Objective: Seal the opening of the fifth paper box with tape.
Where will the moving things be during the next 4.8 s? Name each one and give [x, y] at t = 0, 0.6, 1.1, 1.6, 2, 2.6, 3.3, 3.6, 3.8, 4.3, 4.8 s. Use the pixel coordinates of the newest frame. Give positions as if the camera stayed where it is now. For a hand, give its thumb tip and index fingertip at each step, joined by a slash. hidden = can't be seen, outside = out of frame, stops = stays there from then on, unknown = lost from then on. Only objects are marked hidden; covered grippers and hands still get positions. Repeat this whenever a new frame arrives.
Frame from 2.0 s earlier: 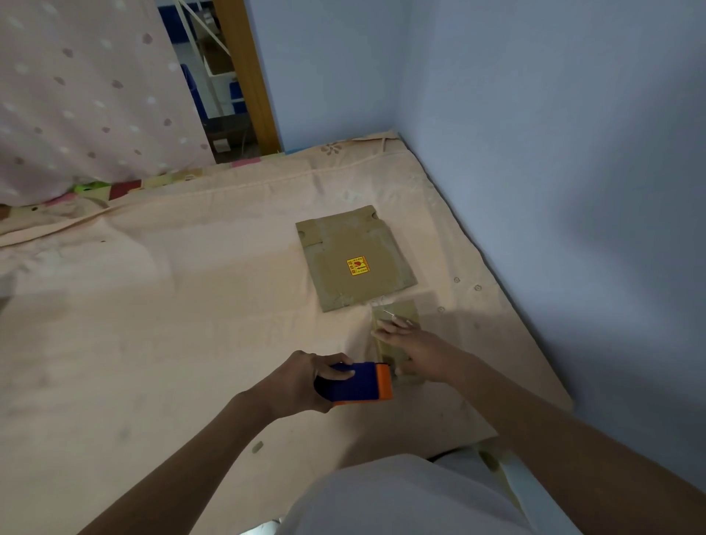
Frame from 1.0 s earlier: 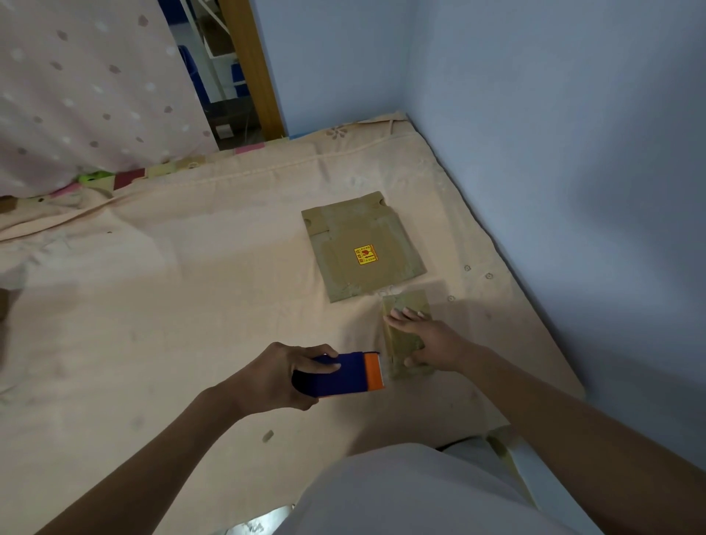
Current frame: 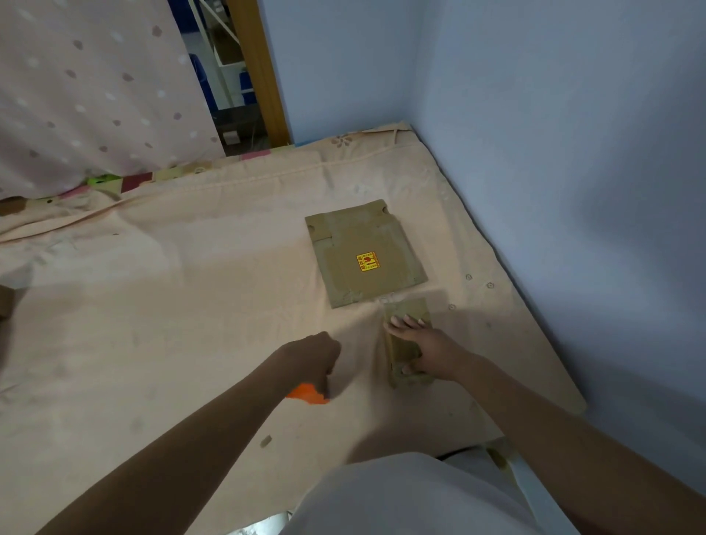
blue and orange tape dispenser: [310, 392] [316, 371] stops
left hand: [319, 389]/[321, 384] [326, 397]/[342, 374] [379, 378]/[378, 373] [382, 380]/[384, 379] [395, 378]/[388, 379] [395, 361]/[393, 375] [392, 382]/[395, 360] [398, 383]/[390, 359] [398, 379]/[390, 355] [397, 380]/[389, 357] [421, 377]/[394, 358]
right hand: [404, 367]/[389, 317] [403, 369]/[387, 317] [402, 371]/[386, 318] [402, 369]/[386, 318] [404, 369]/[387, 318] [413, 351]/[393, 319] [455, 373]/[440, 343] [447, 375]/[432, 344] [446, 375]/[432, 339] [454, 371]/[433, 339] [426, 368]/[427, 338]

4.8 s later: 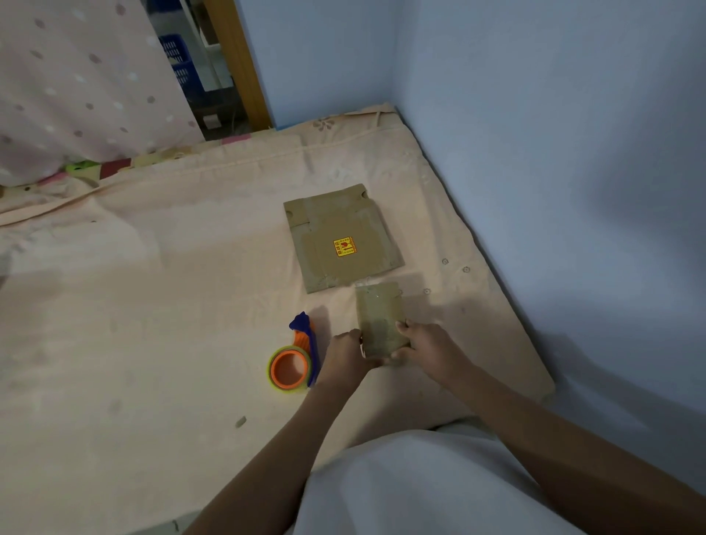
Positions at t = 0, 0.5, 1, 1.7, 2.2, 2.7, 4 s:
left hand: [389, 360]/[365, 341] [377, 355]/[362, 333] [378, 358]/[362, 337] [371, 355]/[372, 320] [372, 352]/[376, 312] [367, 351]/[374, 312] [383, 316]/[388, 285]
right hand: [394, 351]/[397, 321] [405, 353]/[404, 320] [395, 347]/[390, 320] [407, 343]/[401, 319] [393, 344]/[397, 322] [403, 340]/[399, 325] [398, 365]/[394, 369]

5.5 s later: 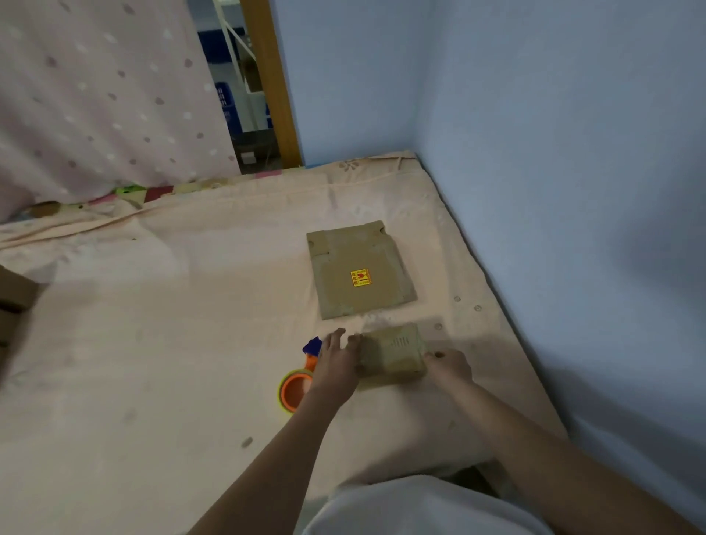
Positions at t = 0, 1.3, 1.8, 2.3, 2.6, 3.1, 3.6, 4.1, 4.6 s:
blue and orange tape dispenser: [301, 379] [301, 379] [301, 379] [305, 371] [304, 372] [310, 361] [334, 381] [351, 381] [348, 369]
left hand: [351, 363]/[355, 333] [377, 362]/[367, 351] [378, 357]/[376, 354] [322, 386]/[318, 397] [313, 392]/[316, 396] [291, 366]/[295, 373] [304, 372]/[314, 374] [346, 396]/[330, 344] [338, 389]/[343, 346]
right hand: [425, 351]/[429, 363] [408, 353]/[406, 353] [393, 364]/[406, 354] [387, 366]/[402, 352] [388, 360]/[404, 348] [407, 329]/[407, 318] [365, 333]/[360, 337] [381, 352]/[372, 355] [391, 357]/[385, 352]

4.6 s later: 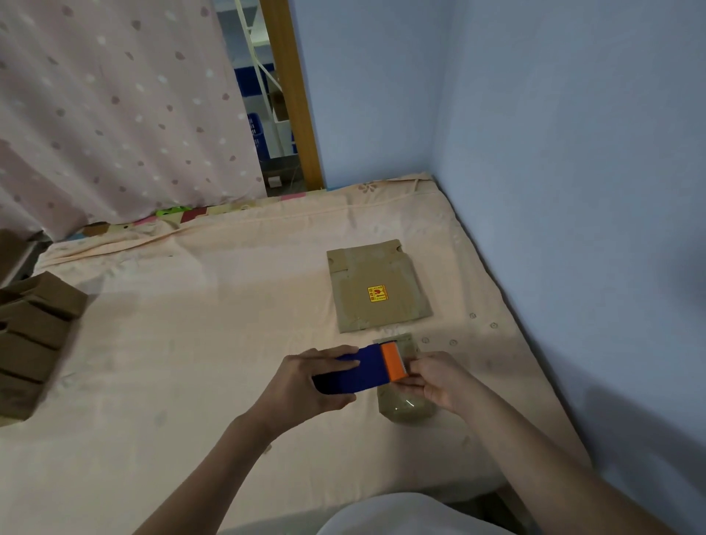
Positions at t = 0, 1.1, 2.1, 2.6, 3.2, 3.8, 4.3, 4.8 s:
blue and orange tape dispenser: [357, 370] [326, 412] [330, 404] [332, 408] [348, 407] [357, 406] [354, 407] [348, 406]
left hand: [351, 395]/[356, 354] [308, 435]/[327, 395] [314, 426]/[333, 392] [314, 430]/[334, 396] [328, 428]/[350, 400] [337, 427]/[359, 405] [334, 426]/[356, 403] [328, 430]/[349, 403]
right hand: [403, 368]/[398, 364] [434, 399]/[433, 402] [427, 395]/[430, 398] [429, 397]/[427, 401] [436, 404]/[431, 406] [439, 401]/[431, 404] [397, 397]/[387, 348] [396, 398]/[391, 349]

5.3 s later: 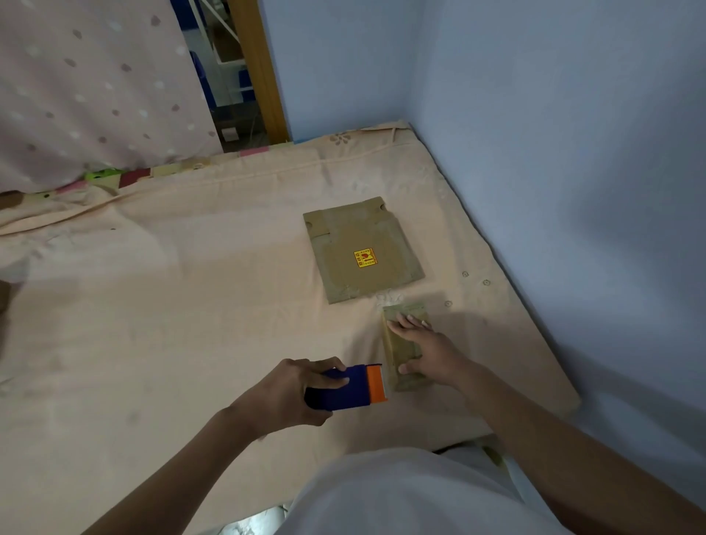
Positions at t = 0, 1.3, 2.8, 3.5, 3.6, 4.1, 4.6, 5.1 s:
blue and orange tape dispenser: [345, 388] [311, 361] stops
small brown cardboard box: [407, 346] [406, 346] [408, 343] [425, 347] stops
left hand: [329, 410]/[349, 377] [335, 393]/[344, 382] [391, 370]/[383, 374] [395, 374]/[403, 352] [398, 377]/[405, 356] [401, 380]/[402, 356] [401, 383]/[400, 359] [399, 389]/[402, 359]
right hand: [399, 368]/[390, 316] [398, 367]/[389, 316] [397, 367]/[389, 318] [449, 349]/[431, 339] [451, 360]/[432, 347] [452, 367]/[433, 349] [446, 377]/[432, 346] [442, 375]/[434, 344]

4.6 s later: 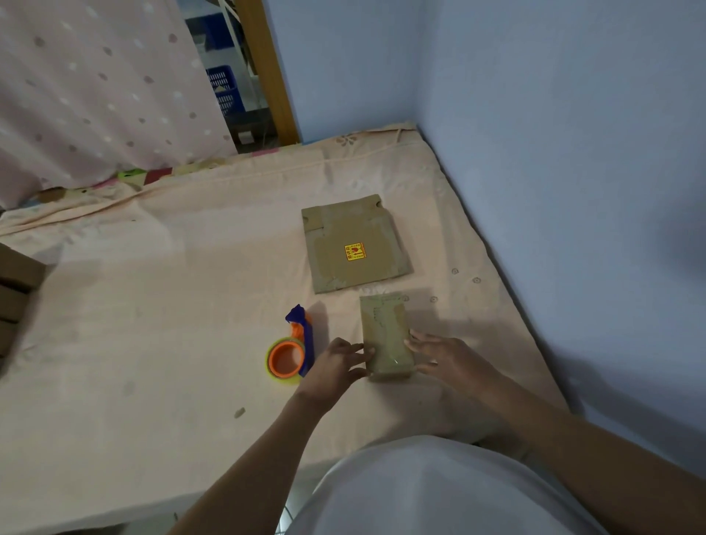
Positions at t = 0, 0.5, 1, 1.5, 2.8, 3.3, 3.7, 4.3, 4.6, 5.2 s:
small brown cardboard box: [387, 336] [388, 336] [386, 337] [385, 337] [384, 331] [385, 333] [386, 334] [387, 336] [376, 301] [389, 346]
left hand: [370, 370]/[372, 348] [369, 377]/[373, 348] [379, 365]/[373, 360] [377, 366]/[370, 359] [383, 366]/[379, 317] [387, 365]/[380, 318] [373, 364]/[379, 318] [363, 313]/[347, 313] [333, 289]/[348, 297] [389, 343]/[366, 336]
right hand: [416, 368]/[406, 337] [414, 366]/[409, 336] [397, 356]/[394, 329] [412, 368]/[394, 337] [379, 365]/[390, 307] [392, 362]/[389, 311] [412, 358]/[388, 314] [405, 319]/[395, 319] [414, 289]/[399, 297] [392, 331]/[397, 330]

